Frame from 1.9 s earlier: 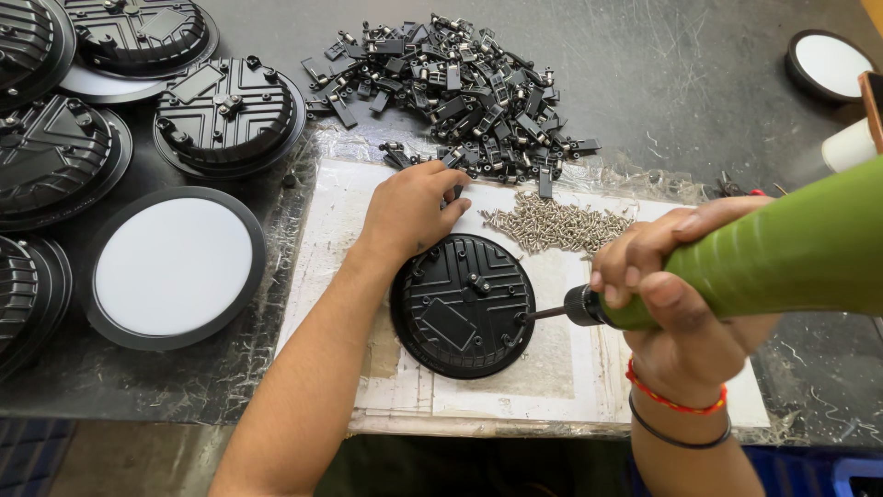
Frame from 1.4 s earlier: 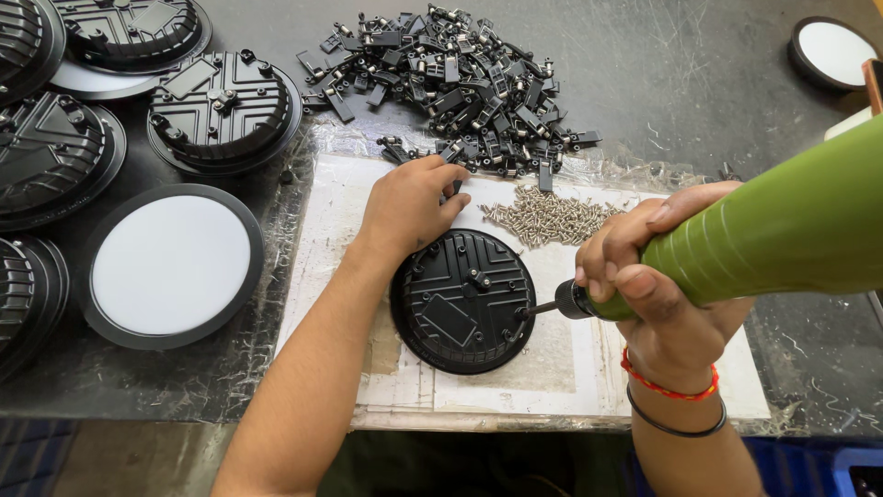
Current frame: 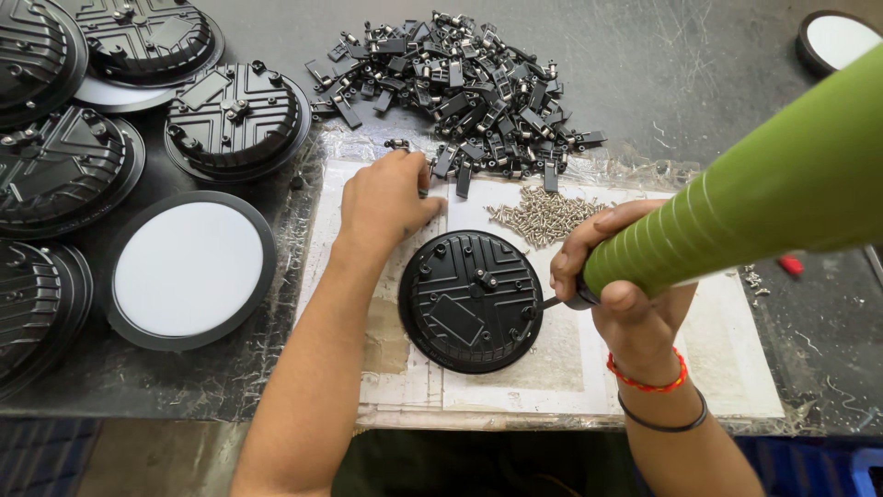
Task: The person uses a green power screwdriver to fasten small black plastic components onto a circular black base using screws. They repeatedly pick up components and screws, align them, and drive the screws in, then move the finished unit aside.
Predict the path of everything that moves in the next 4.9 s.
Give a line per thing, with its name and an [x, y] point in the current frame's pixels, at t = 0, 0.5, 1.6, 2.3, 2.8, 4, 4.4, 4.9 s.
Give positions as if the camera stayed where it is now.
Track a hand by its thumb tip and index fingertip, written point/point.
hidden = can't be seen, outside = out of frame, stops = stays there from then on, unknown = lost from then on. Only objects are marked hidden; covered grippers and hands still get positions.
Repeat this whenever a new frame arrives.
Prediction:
green power screwdriver: [724, 214] [642, 173] stops
small black spring clip: [422, 193] [390, 217] [498, 372] [501, 396] [483, 393] [438, 355] hidden hidden
left hand: [441, 207]/[422, 186] [402, 179]/[393, 175] [507, 387]/[494, 342] [488, 411]/[483, 404] [459, 398]/[467, 410] [418, 334]/[409, 311] [439, 322]/[431, 310] [446, 355]/[434, 359]
right hand: [614, 292]/[610, 228] [603, 268]/[578, 261] [517, 375]/[512, 363] [520, 400]/[519, 389] [501, 402]/[495, 404] [437, 377]/[464, 369] [466, 325]/[452, 316] [470, 352]/[461, 342]

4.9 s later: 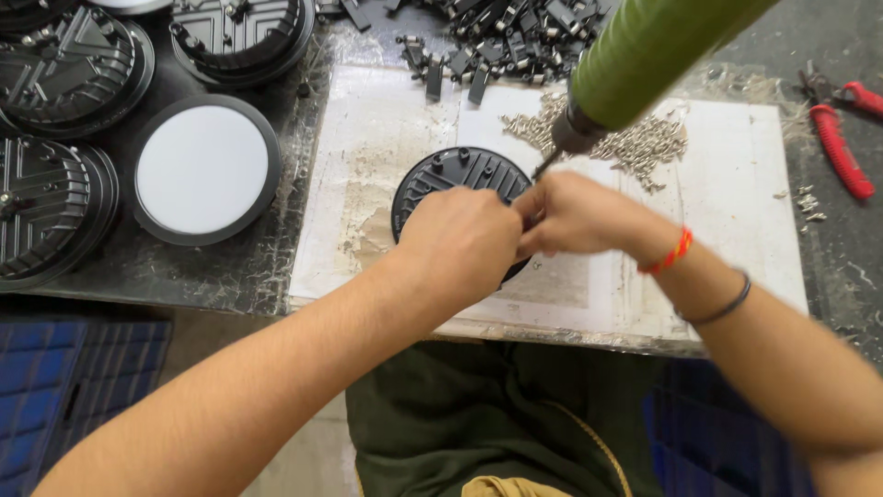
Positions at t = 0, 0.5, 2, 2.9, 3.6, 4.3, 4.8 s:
green power screwdriver: [637, 52] [637, 52] [637, 52] [637, 52] [637, 52] outside [762, 150]
left hand: [497, 248]/[486, 251] [497, 239]/[485, 245] [495, 266]/[475, 255] [488, 263]/[473, 256] [481, 257]/[476, 256] stops
right hand: [521, 251]/[511, 242] [519, 244]/[506, 247] [568, 248]/[544, 222] [553, 189]/[553, 178] [516, 263]/[514, 245] [677, 14]/outside [679, 121]/[726, 103]

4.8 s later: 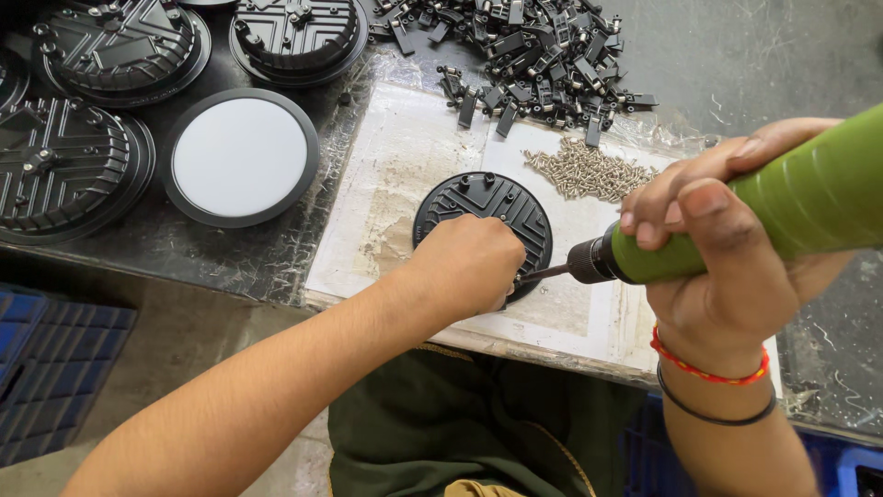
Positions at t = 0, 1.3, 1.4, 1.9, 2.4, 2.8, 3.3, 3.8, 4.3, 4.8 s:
green power screwdriver: [759, 214] [715, 196] [705, 187] [822, 110] [787, 143] [762, 149] [738, 145] [765, 135] [757, 153] [743, 169]
right hand: [710, 180]/[747, 171] [605, 184]/[654, 162] [626, 175]/[653, 143] outside/[761, 102] outside/[716, 150] outside/[713, 147] outside/[682, 146] outside/[723, 110] outside/[719, 144] outside/[710, 133]

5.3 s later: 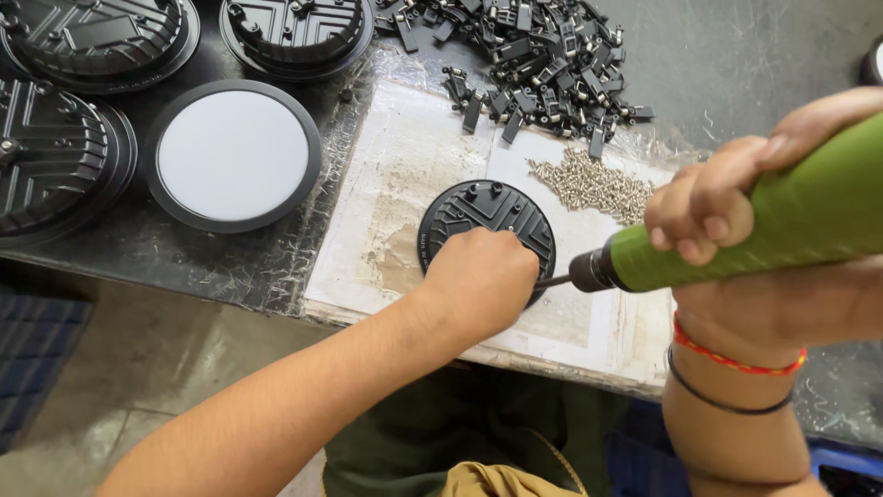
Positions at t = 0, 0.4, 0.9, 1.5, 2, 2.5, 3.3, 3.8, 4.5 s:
green power screwdriver: [766, 218] [762, 212] [842, 165] [726, 88] [726, 88] [726, 88] [726, 88] [726, 88] [775, 231]
small silver screw: hidden hidden hidden [649, 251] [654, 253] [544, 298] [537, 294] [549, 286] [549, 286]
left hand: [507, 283]/[508, 285] [505, 292]/[498, 290] [528, 313]/[509, 267] [528, 304]/[522, 295] [481, 231]/[473, 222] stops
right hand: outside/[770, 201] outside/[759, 197] outside/[850, 181] [655, 259]/[656, 246] [659, 255]/[662, 244] [562, 305]/[568, 301] [543, 312]/[553, 302] [731, 233]/[780, 227] [726, 222]/[768, 211]

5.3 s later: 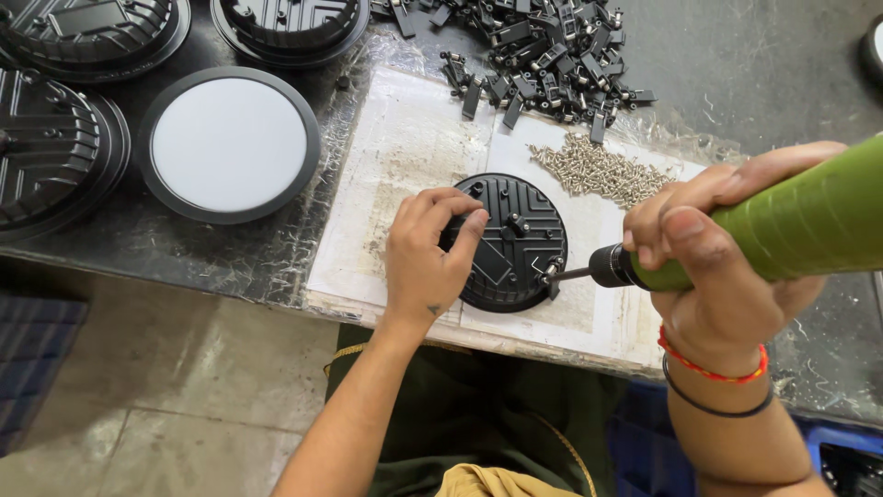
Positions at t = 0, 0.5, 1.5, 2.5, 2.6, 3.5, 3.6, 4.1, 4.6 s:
green power screwdriver: [766, 228] [781, 216] outside [787, 204] [792, 224] [783, 253] [783, 247] [776, 277] [777, 286]
small black spring clip: [550, 282] [550, 282] [531, 305] [532, 304] [533, 304] stops
left hand: [478, 215]/[474, 208] [480, 205]/[473, 200] [555, 309]/[531, 302] stops
right hand: [689, 199]/[743, 186] [715, 189]/[742, 182] unknown

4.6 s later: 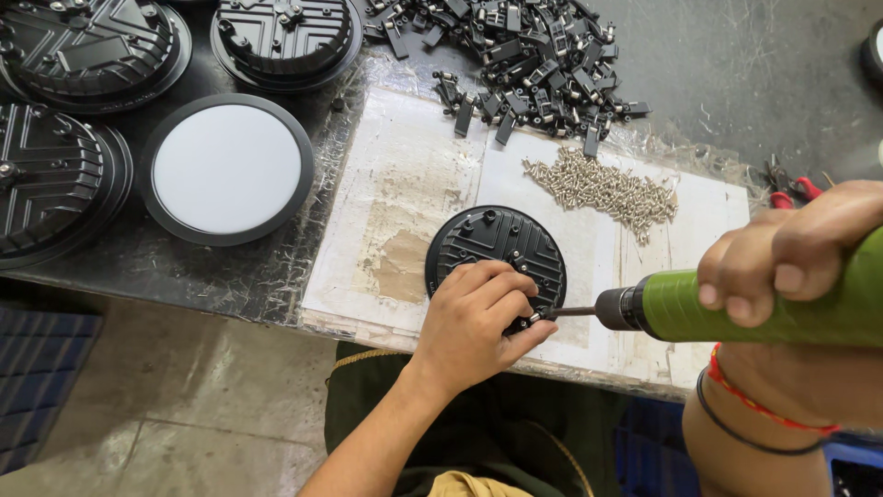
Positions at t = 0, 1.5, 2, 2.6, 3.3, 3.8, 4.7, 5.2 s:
green power screwdriver: [780, 301] [788, 296] [789, 294] [791, 269] [791, 264] [784, 257] [818, 137] [818, 137]
round black lamp base: [495, 272] [495, 272] [495, 272] [495, 272] [495, 272] [495, 272] [495, 280] [476, 261]
small black spring clip: [533, 319] [533, 321] [534, 321] [534, 321] [532, 325] [535, 321] [513, 284] [508, 195]
left hand: [547, 326]/[519, 318] [548, 331]/[519, 320] [549, 330]/[521, 321] [549, 331]/[523, 320] [549, 336]/[524, 323] [549, 335]/[521, 324] [524, 294]/[508, 281] [534, 197]/[513, 190]
right hand: outside/[812, 307] outside/[835, 242] outside/[861, 217] outside/[818, 202] outside/[826, 202] outside/[789, 206] [652, 278]/[609, 267] [583, 206]/[560, 203]

